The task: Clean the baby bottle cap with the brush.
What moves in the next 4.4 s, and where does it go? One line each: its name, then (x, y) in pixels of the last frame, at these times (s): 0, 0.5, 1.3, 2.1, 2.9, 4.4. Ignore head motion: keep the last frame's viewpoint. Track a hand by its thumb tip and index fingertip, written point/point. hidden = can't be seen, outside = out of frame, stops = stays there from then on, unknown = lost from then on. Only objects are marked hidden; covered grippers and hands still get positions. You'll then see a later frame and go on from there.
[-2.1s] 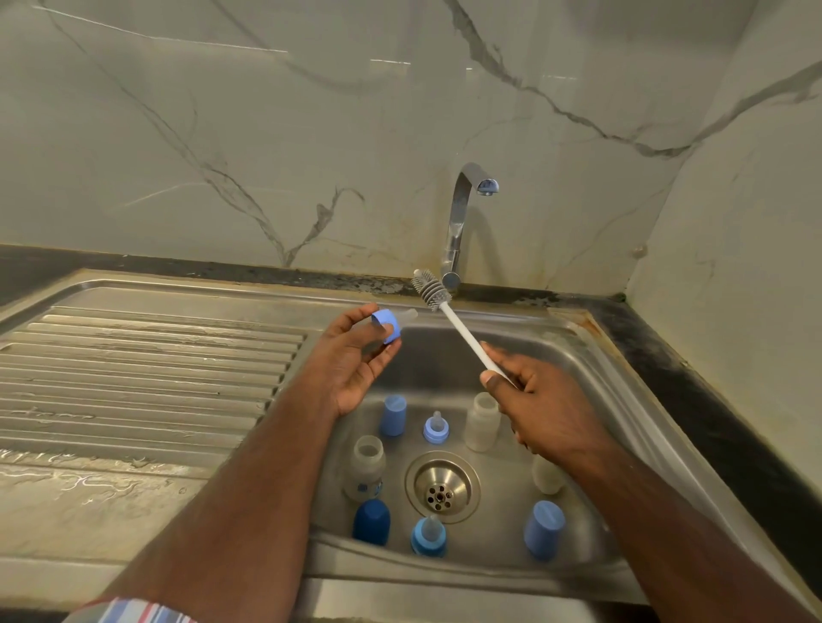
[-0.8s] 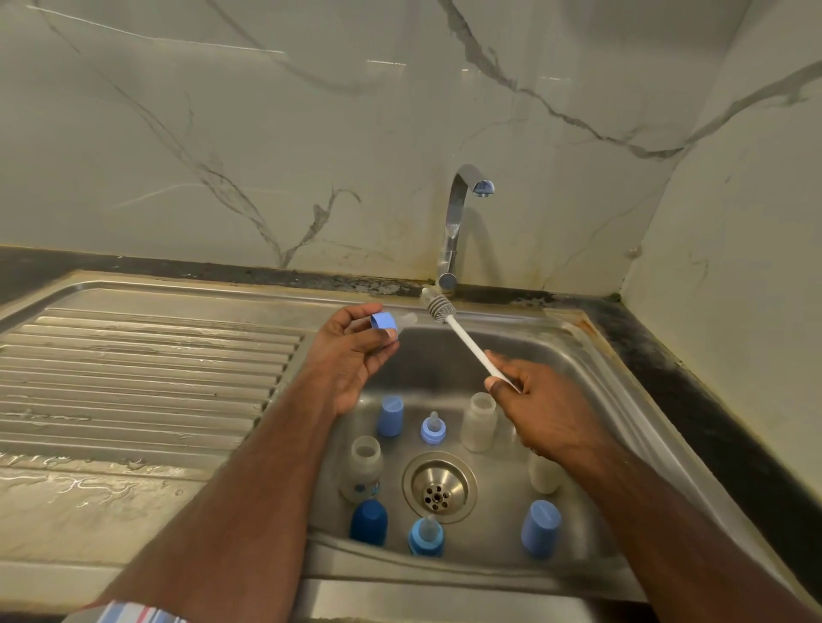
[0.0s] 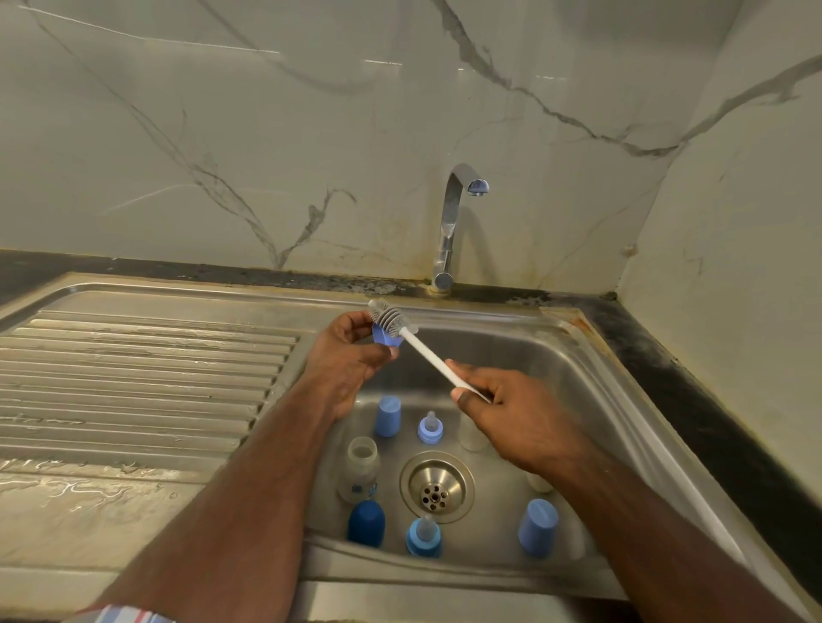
white bottle brush with grey bristles: (442, 367) (450, 356) (467, 342) (459, 351) (431, 365) (435, 382)
light blue bottle cap with teat: (385, 335) (390, 332) (374, 326) (374, 325) (361, 314) (356, 326)
left hand: (395, 354)/(384, 321) (397, 350)/(385, 319) (362, 312)/(382, 336) (364, 313)/(378, 320) (356, 312)/(376, 313) (355, 323)/(361, 325)
right hand: (458, 384)/(448, 353) (467, 379)/(460, 348) (477, 369)/(473, 334) (470, 376)/(463, 345) (454, 387)/(441, 354) (459, 403)/(445, 372)

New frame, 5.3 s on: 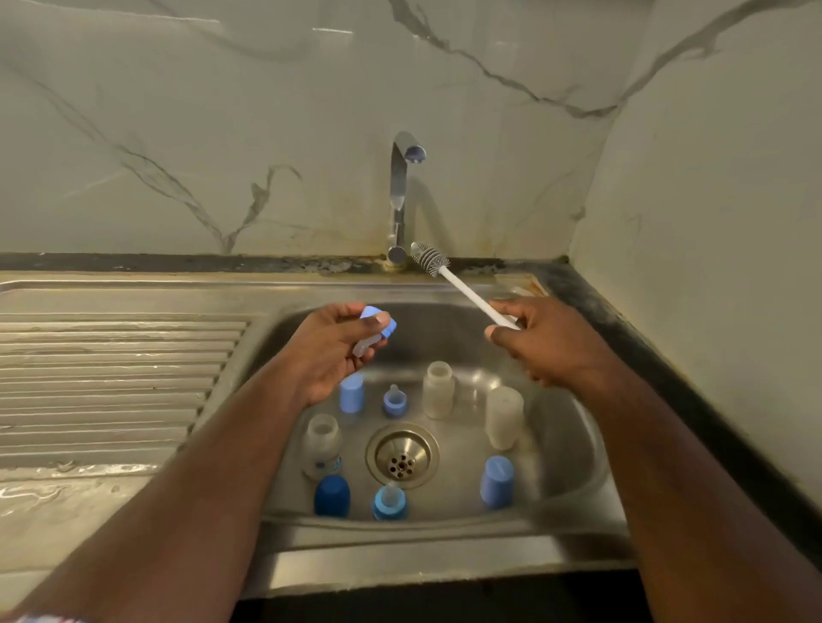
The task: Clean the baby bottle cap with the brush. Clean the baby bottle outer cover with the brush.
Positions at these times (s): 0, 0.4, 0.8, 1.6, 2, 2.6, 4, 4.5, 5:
white bottle brush with grey bristles: (478, 301) (496, 301) (493, 312) (481, 319) (436, 313) (385, 349) (377, 356) (382, 348) (374, 334)
light blue bottle cap with teat: (378, 325) (453, 414) (462, 464) (468, 473) stops
light blue bottle outer cover: (497, 480) (497, 480) (497, 480) (517, 468) (358, 330) (327, 324) (323, 309) stops
left hand: (386, 316)/(378, 313) (461, 412)/(448, 395) (457, 464)/(469, 442) (518, 471)/(516, 445) (352, 311)/(356, 319) (318, 302)/(323, 316) (310, 300)/(315, 295) (319, 301)/(328, 298) (314, 299)/(321, 300)
right hand: (490, 322)/(482, 304) (510, 325)/(506, 322) (505, 331)/(498, 324) (494, 338)/(490, 328) (452, 334)/(442, 313) (418, 363)/(391, 333) (401, 376)/(378, 344) (400, 366)/(377, 334) (407, 362)/(378, 318)

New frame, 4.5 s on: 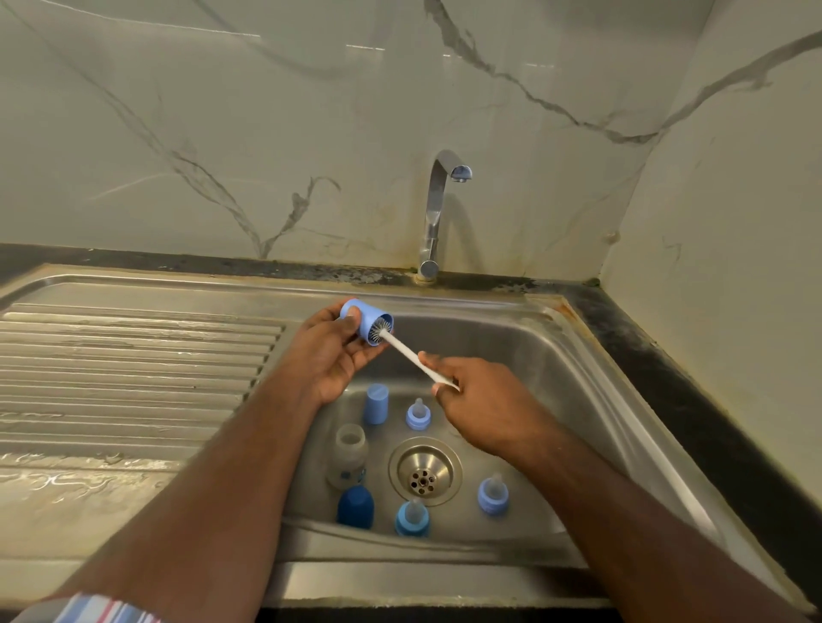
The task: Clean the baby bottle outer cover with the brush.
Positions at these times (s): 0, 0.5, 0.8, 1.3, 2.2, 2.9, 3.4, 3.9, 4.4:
white bottle brush with grey bristles: (420, 364) (413, 349) (409, 369) (418, 379) (408, 353) (411, 369) (407, 375) (402, 370) (399, 367)
light blue bottle outer cover: (369, 321) (363, 321) (361, 319) (359, 317) (364, 324) (367, 317) (363, 312) (367, 322) (348, 319)
left hand: (357, 312)/(366, 310) (352, 310)/(358, 311) (351, 309)/(356, 309) (345, 309)/(355, 306) (363, 300)/(366, 316) (356, 310)/(367, 313) (351, 304)/(370, 311) (357, 310)/(372, 320) (341, 308)/(355, 319)
right hand: (437, 382)/(415, 349) (445, 379)/(418, 334) (428, 386)/(405, 351) (428, 389)/(408, 355) (440, 378)/(418, 330) (428, 389)/(408, 349) (413, 384)/(395, 350) (414, 385)/(396, 349) (414, 387)/(402, 351)

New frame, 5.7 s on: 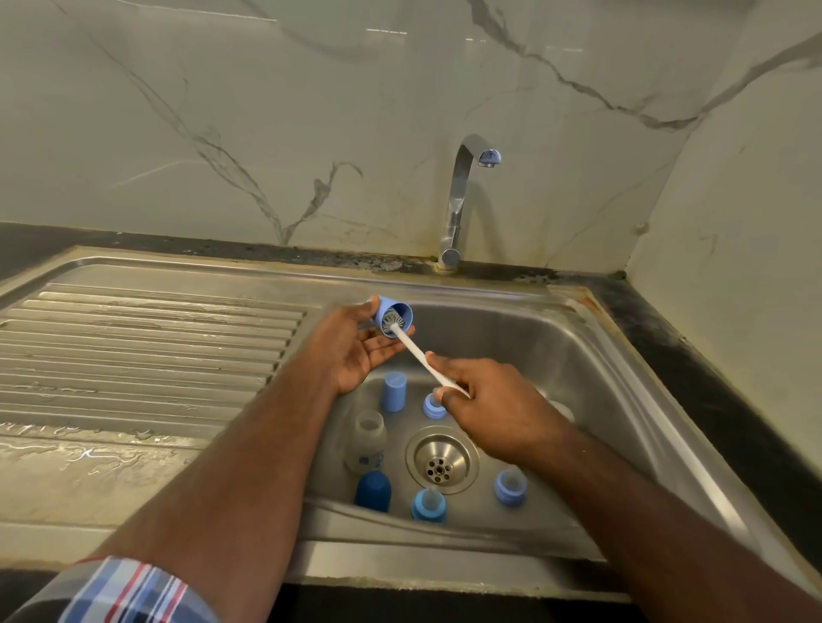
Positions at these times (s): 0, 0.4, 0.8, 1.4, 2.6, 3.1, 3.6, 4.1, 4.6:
white bottle brush with grey bristles: (426, 362) (427, 355) (435, 351) (427, 367) (448, 374) (451, 334) (440, 336) (452, 333) (447, 338)
light blue bottle outer cover: (392, 316) (394, 315) (388, 320) (389, 320) (357, 302) (392, 308) stops
left hand: (380, 303)/(394, 312) (383, 304)/(394, 313) (380, 306)/(383, 312) (381, 307)/(381, 308) (354, 297)/(354, 295) (384, 300)/(390, 303) (385, 297)/(391, 295) (398, 310)/(394, 296) (405, 322)/(391, 299)
right hand: (437, 383)/(423, 345) (445, 378)/(428, 337) (460, 378)/(438, 335) (441, 390)/(419, 355) (460, 391)/(437, 355) (457, 356)/(449, 315) (456, 360)/(445, 318) (463, 353)/(459, 312) (465, 358)/(455, 319)

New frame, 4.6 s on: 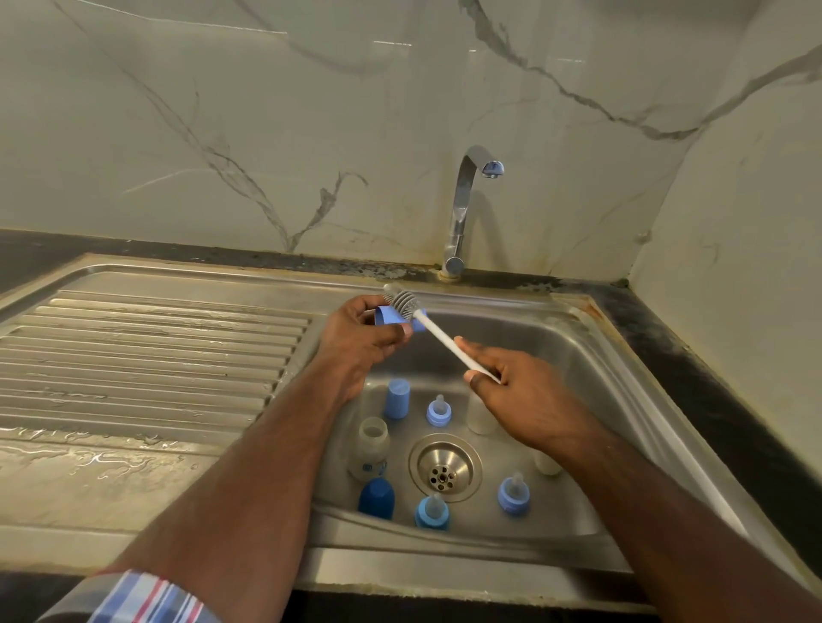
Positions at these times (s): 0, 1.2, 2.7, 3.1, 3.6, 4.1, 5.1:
light blue bottle outer cover: (396, 319) (395, 305) (400, 314) (378, 312) (385, 312) (374, 310) (389, 312)
left hand: (409, 330)/(395, 307) (393, 307)/(393, 305) (402, 331)/(385, 305) (369, 306)/(381, 302) (374, 300)/(390, 308) (369, 300)/(395, 300) (374, 305)/(392, 318)
right hand: (469, 365)/(458, 327) (476, 361)/(470, 318) (466, 373)/(454, 334) (463, 379)/(446, 339) (466, 367)/(452, 326) (464, 373)/(446, 331) (471, 365)/(459, 323)

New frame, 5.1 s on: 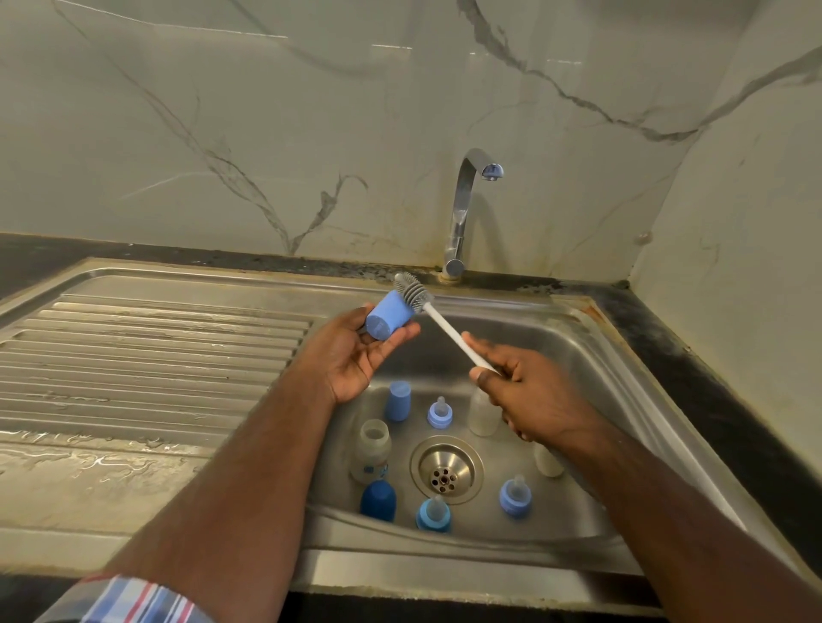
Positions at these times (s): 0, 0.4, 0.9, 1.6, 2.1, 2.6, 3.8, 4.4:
white bottle brush with grey bristles: (457, 339) (450, 341) (444, 345) (444, 355) (452, 346) (454, 346) (467, 337) (453, 350)
left hand: (374, 308)/(393, 320) (373, 307)/(392, 314) (377, 310)/(394, 321) (369, 312)/(390, 323) (376, 312)/(390, 323) (364, 316)/(379, 316) (409, 338)/(393, 313) (410, 340)/(392, 315)
right hand: (471, 367)/(459, 326) (471, 374)/(455, 331) (462, 375)/(448, 333) (467, 381)/(450, 342) (471, 377)/(456, 335) (474, 373)/(461, 332) (483, 366)/(472, 326) (472, 375)/(458, 336)

